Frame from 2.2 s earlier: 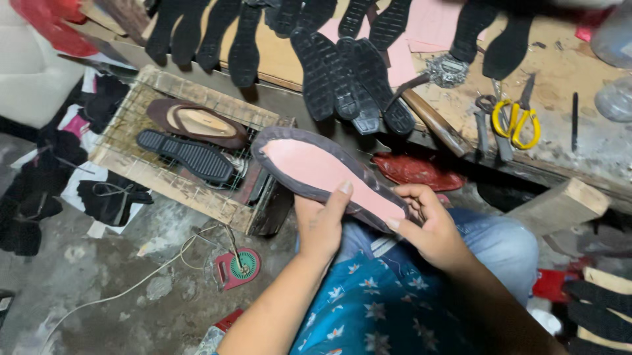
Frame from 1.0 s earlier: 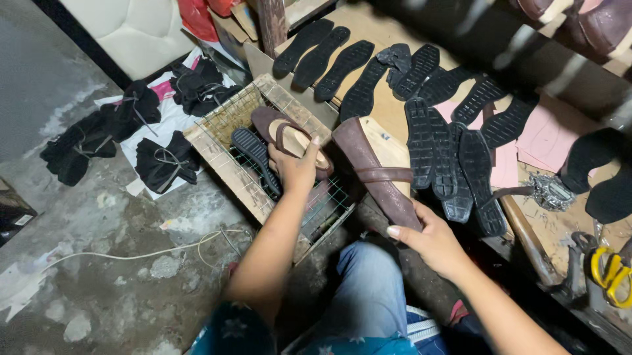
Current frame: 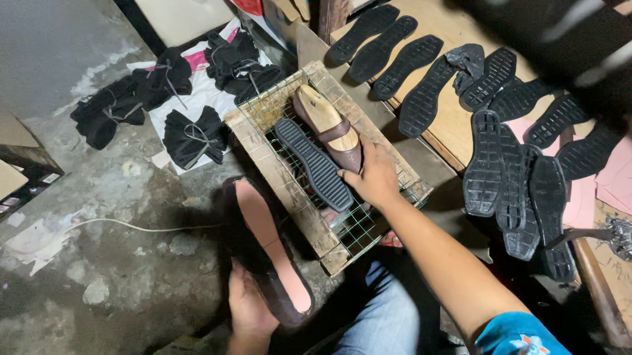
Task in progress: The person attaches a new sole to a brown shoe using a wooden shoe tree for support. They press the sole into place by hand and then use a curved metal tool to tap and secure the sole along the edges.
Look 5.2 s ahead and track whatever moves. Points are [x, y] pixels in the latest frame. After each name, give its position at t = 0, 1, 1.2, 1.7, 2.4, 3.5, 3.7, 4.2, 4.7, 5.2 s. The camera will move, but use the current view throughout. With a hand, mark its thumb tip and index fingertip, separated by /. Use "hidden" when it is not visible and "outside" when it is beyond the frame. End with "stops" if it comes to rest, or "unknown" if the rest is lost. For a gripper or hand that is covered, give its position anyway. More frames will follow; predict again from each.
brown strap shoe on wooden last: [269, 251] [466, 318] [465, 341] [462, 336] [474, 352] stops
black ribbed rubber sole: [313, 165] [313, 165] [313, 165] [313, 165] [313, 165] [313, 165] [313, 165] [313, 165] [315, 158] [235, 171]
black ribbed rubber sole: outside outside outside outside outside [579, 223] [506, 259] [478, 274] [479, 247] [357, 195]
left hand: [237, 262]/[263, 240] [416, 298]/[438, 268] [419, 287]/[439, 283] [421, 310]/[425, 273] [420, 308]/[429, 279] [480, 224]/[501, 225] [482, 225]/[488, 204] [455, 248]/[461, 236] [357, 203]/[347, 173] [191, 203]/[206, 191]
right hand: [334, 172]/[358, 125] outside/[501, 313] outside/[508, 346] outside/[504, 343] [616, 280]/outside outside [589, 310]/[580, 286] [573, 333]/[538, 316] [557, 288]/[532, 270] [438, 197]/[423, 195]

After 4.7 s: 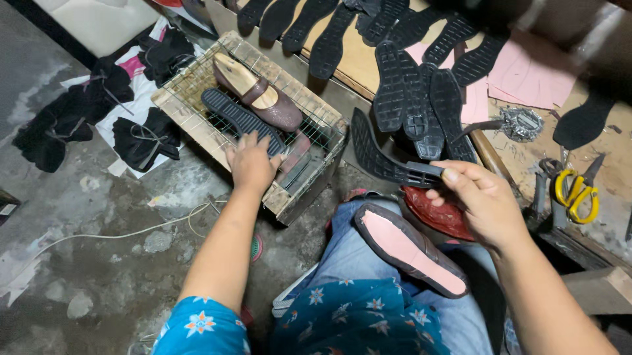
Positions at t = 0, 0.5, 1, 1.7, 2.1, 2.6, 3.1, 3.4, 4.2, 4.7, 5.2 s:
brown strap shoe on wooden last: [410, 251] [410, 251] hidden hidden hidden [402, 242] [389, 204] [390, 207] [386, 215] [381, 214] [381, 212]
black ribbed rubber sole: [242, 121] [156, 141] [166, 209] [224, 237] [348, 244] [489, 265] [440, 260] [402, 252] [391, 231] [385, 224] [385, 224]
black ribbed rubber sole: [390, 161] [277, 140] [233, 120] [239, 122] stops
left hand: [284, 151]/[269, 125] [104, 165]/[123, 156] [112, 231]/[140, 223] [167, 228]/[192, 223] [284, 201]/[295, 200] [397, 223]/[386, 202] [406, 196]/[400, 164] [385, 192]/[400, 167] [394, 217]/[397, 172] [394, 211]/[393, 172] [390, 207]/[391, 173]
right hand: [450, 174]/[434, 168] [339, 120]/[332, 124] [247, 152]/[256, 133] [255, 175]/[253, 166] [360, 254]/[345, 233] [542, 264]/[464, 250] [462, 275]/[458, 253] [418, 254]/[416, 239] [402, 232]/[401, 221] [397, 229]/[397, 218] [396, 228]/[394, 217]

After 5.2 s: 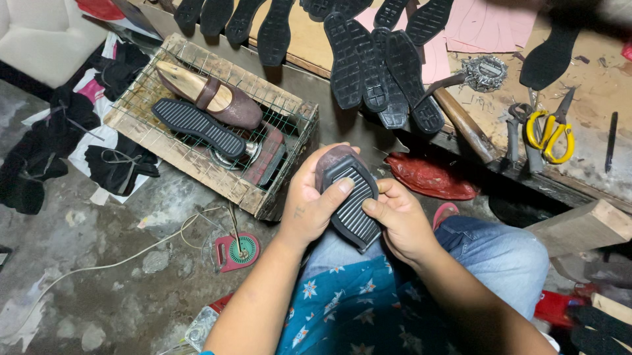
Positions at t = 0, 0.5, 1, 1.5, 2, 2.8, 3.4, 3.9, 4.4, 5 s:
brown strap shoe on wooden last: [346, 190] [344, 196] [329, 179] [323, 179] [321, 179] [317, 174] [340, 207] [347, 211] [344, 212] [356, 229]
black ribbed rubber sole: [353, 201] [353, 207] [334, 163] [328, 165] [323, 167] [316, 164] [347, 223] [352, 229] [349, 230] [368, 262]
left hand: [350, 183]/[347, 148] [345, 183]/[346, 157] [299, 116]/[307, 115] [284, 119]/[293, 118] [281, 120]/[290, 122] [319, 164]/[298, 145] [300, 239]/[301, 220] [325, 258]/[318, 213] [352, 238]/[333, 199] [343, 200]/[351, 174]
right hand: [368, 203]/[366, 192] [364, 206]/[362, 196] [362, 224]/[366, 173] [355, 223]/[358, 181] [350, 223]/[357, 180] [344, 222]/[350, 179] [405, 216]/[408, 197] [402, 211]/[401, 197] [393, 200]/[393, 185] [391, 246]/[388, 214]

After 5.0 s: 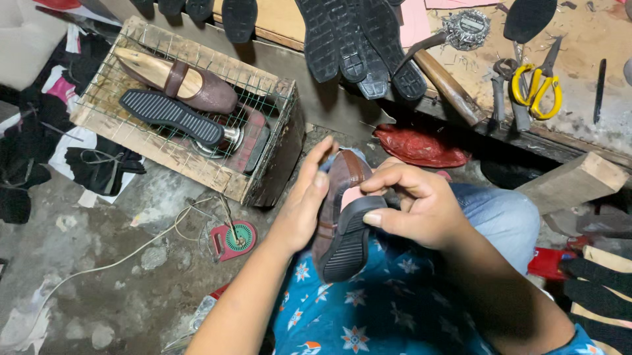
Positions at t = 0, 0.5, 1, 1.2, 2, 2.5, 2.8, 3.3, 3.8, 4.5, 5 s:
brown strap shoe on wooden last: [337, 207] [336, 210] [337, 212] [337, 213] [353, 189] [396, 208] [404, 205] [408, 207] [400, 213] [392, 215] [394, 207]
black ribbed rubber sole: [351, 239] [350, 235] [349, 235] [349, 236] [369, 214] [409, 218] [414, 219] [417, 223] [403, 229] [397, 228] [396, 223]
left hand: [320, 179]/[328, 151] [333, 163]/[360, 158] [335, 168]/[359, 162] [335, 171]/[358, 162] [362, 206]/[342, 156] [397, 229]/[395, 184] [401, 229]/[404, 187] [409, 233]/[414, 200] [360, 232]/[366, 207] [349, 227]/[352, 207] [344, 217]/[347, 199]
right hand: [373, 220]/[368, 189] [366, 216]/[372, 194] [364, 215]/[370, 194] [363, 217]/[369, 195] [375, 209]/[376, 180] [408, 226]/[410, 194] [413, 224]/[422, 209] [418, 228]/[428, 212] [382, 243]/[389, 205] [356, 232]/[360, 216] [394, 234]/[400, 207]

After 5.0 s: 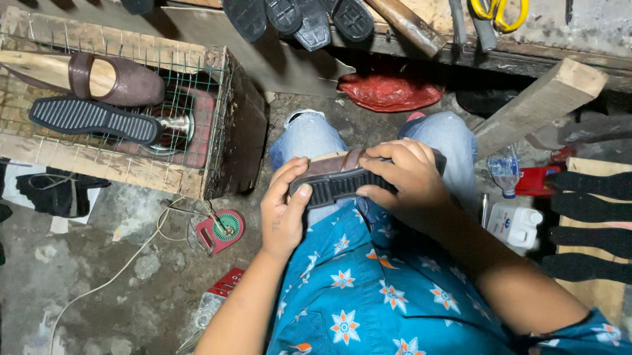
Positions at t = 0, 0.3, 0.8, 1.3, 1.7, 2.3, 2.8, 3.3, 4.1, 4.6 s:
brown strap shoe on wooden last: [357, 166] [360, 166] [358, 168] [357, 167] [362, 164] [356, 167] [365, 165] [366, 168] [369, 174] [371, 175]
black ribbed rubber sole: [363, 182] [366, 182] [364, 181] [364, 184] [364, 181] [361, 181] [369, 179] [370, 180] [372, 188] [376, 187]
left hand: [307, 189]/[307, 168] [312, 186]/[312, 167] [315, 188]/[312, 168] [330, 191]/[310, 168] [334, 184]/[317, 163] [358, 193]/[340, 155] [372, 186]/[356, 152] [373, 186]/[359, 154] [377, 188]/[377, 156] [396, 196]/[387, 159]
right hand: [363, 194]/[364, 165] [357, 188]/[359, 174] [351, 182]/[358, 163] [354, 193]/[351, 164] [376, 179]/[378, 161] [374, 182]/[379, 172] [390, 184]/[393, 162] [388, 183]/[401, 163] [403, 187]/[419, 173] [410, 192]/[420, 166]

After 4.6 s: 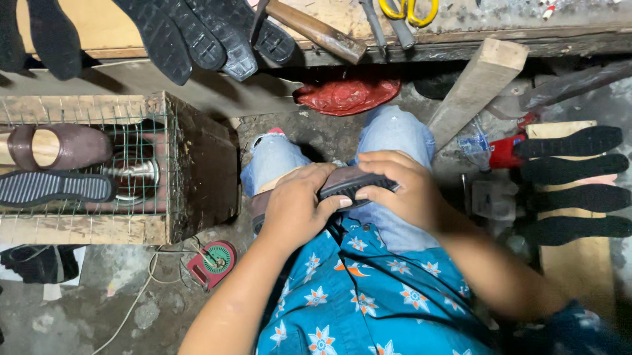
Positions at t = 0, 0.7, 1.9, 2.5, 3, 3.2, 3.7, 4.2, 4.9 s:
brown strap shoe on wooden last: [321, 187] [326, 192] [311, 198] [303, 197] [304, 200] [304, 199] [296, 140] [309, 178] [315, 182]
black ribbed rubber sole: [328, 198] [333, 203] [318, 208] [308, 208] [309, 211] [310, 208] [297, 162] [313, 198] [319, 198]
left hand: [347, 203]/[333, 169] [356, 204]/[339, 170] [350, 211]/[335, 176] [349, 213]/[331, 179] [347, 215]/[330, 187] [354, 211]/[335, 176] [264, 170]/[237, 137] [280, 202]/[276, 175] [321, 197]/[310, 189]
right hand: [362, 196]/[365, 169] [362, 189]/[372, 177] [352, 197]/[365, 185] [359, 203]/[360, 186] [361, 205]/[363, 181] [366, 194]/[361, 171] [362, 217]/[361, 138] [342, 211]/[334, 177] [334, 190]/[339, 182]

